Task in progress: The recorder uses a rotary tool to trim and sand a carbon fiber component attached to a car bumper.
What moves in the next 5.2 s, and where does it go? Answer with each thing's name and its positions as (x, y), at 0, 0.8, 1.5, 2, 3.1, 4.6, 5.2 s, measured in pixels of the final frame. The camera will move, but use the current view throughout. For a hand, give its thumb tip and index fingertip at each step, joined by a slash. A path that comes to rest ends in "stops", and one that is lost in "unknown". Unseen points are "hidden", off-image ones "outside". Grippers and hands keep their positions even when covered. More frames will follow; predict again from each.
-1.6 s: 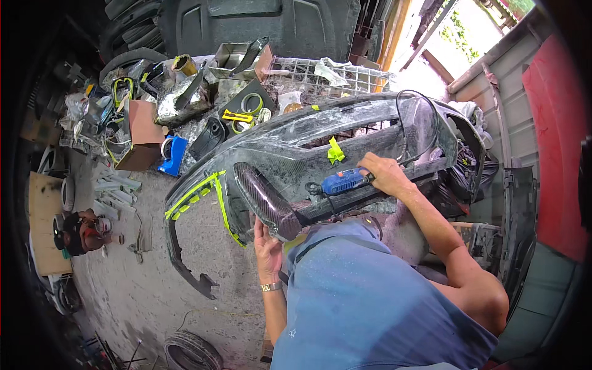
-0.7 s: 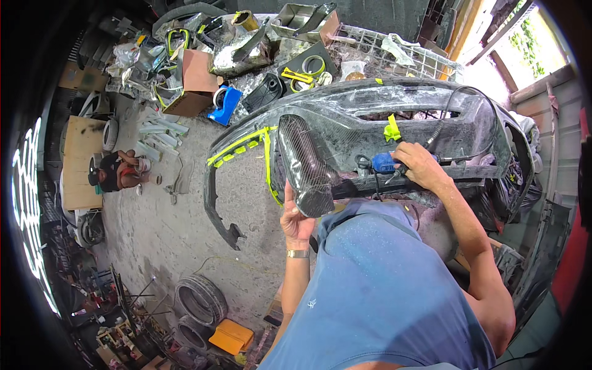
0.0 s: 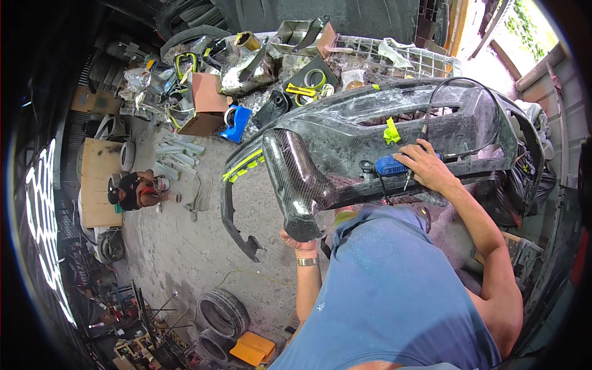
carbon fiber cover piece: (296, 182) (320, 175) (361, 165) (363, 166) (332, 175) (340, 171) (344, 169)
blue rotary tool body: (398, 166) (405, 165) (400, 166) (415, 162) (397, 165) (409, 162) (409, 162)
flex-shaft grinding handpiece: (423, 137) (423, 137) (423, 137) (423, 137) (423, 137) (365, 177) (368, 180)
left hand: (285, 237)/(286, 211) (325, 230)/(314, 191) (345, 211)/(355, 190) (351, 200)/(355, 184) (331, 199)/(331, 186) (342, 196)/(334, 179) (346, 195)/(333, 175)
right hand: (413, 171)/(397, 156) (349, 208)/(343, 191) (421, 174)/(410, 169) (443, 171)/(437, 161) (408, 177)/(396, 161) (354, 186)/(361, 180) (367, 190)/(366, 182)

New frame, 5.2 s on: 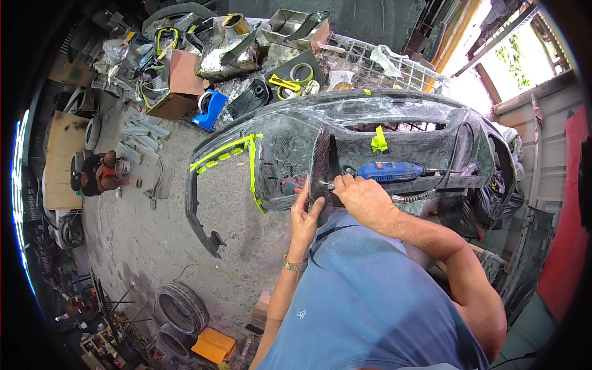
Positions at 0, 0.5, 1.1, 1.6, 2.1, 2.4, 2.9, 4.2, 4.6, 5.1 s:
carbon fiber cover piece: (323, 171) (332, 168) (321, 145) (291, 165) (316, 172) (315, 171) (315, 185) stops
flex-shaft grinding handpiece: (356, 189) (361, 193) (395, 189) (445, 157) (430, 159) (403, 181) (393, 172) hidden (376, 189) (376, 191)
left hand: (324, 199)/(310, 177) (331, 198)/(318, 174) (319, 192)/(312, 172) (289, 191)/(271, 174) (309, 204)/(300, 189) (304, 210)/(306, 204) (310, 211)/(302, 201) (315, 212)/(307, 203) stops
right hand: (346, 196)/(346, 188) (345, 193)/(354, 187) (345, 185)/(342, 194) (407, 163)/(409, 153) (348, 196)/(355, 188) (373, 212)/(367, 198) (350, 207)/(352, 198) unknown

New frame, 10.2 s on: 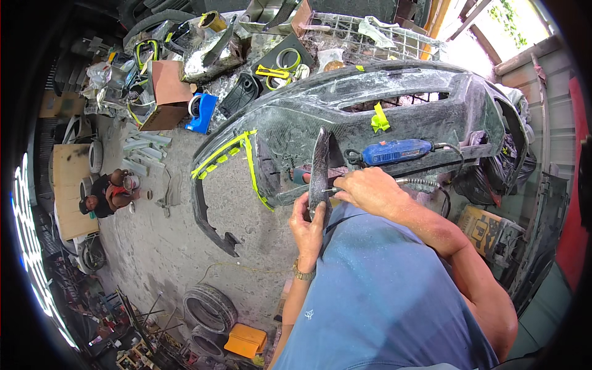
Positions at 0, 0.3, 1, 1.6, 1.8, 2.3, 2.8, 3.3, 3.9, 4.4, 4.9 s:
left hand: (322, 203)/(313, 193) (325, 203)/(315, 195) (332, 201)/(320, 195) (333, 200)/(321, 195) (334, 200)/(322, 195) (332, 201)/(320, 194) (332, 201)/(320, 194) (329, 201)/(318, 195) (321, 204)/(310, 191) stops

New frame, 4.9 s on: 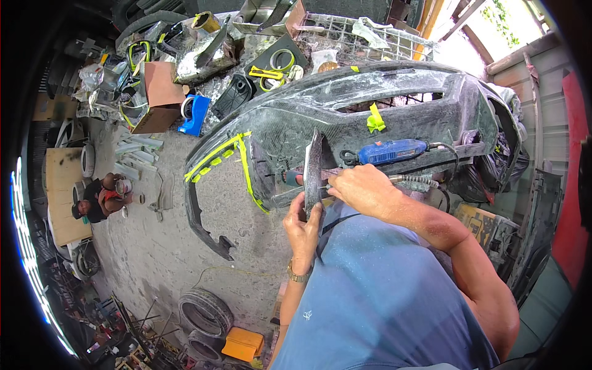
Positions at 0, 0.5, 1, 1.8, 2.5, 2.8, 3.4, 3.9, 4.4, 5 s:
flex-shaft grinding handpiece: (352, 183) (353, 183) (353, 183) (350, 184) (367, 177) (361, 183) (357, 181) stops
left hand: (320, 205)/(308, 192) (320, 205)/(307, 192) (319, 205)/(307, 192) (313, 205)/(305, 193) (309, 212)/(299, 199) (309, 209)/(299, 197) (318, 199)/(308, 191) stops
right hand: (334, 194)/(337, 184) (334, 193)/(336, 184) (333, 194)/(341, 187) (330, 197)/(338, 188) (352, 183)/(354, 174) (345, 192)/(350, 180) (335, 189)/(343, 181) stops

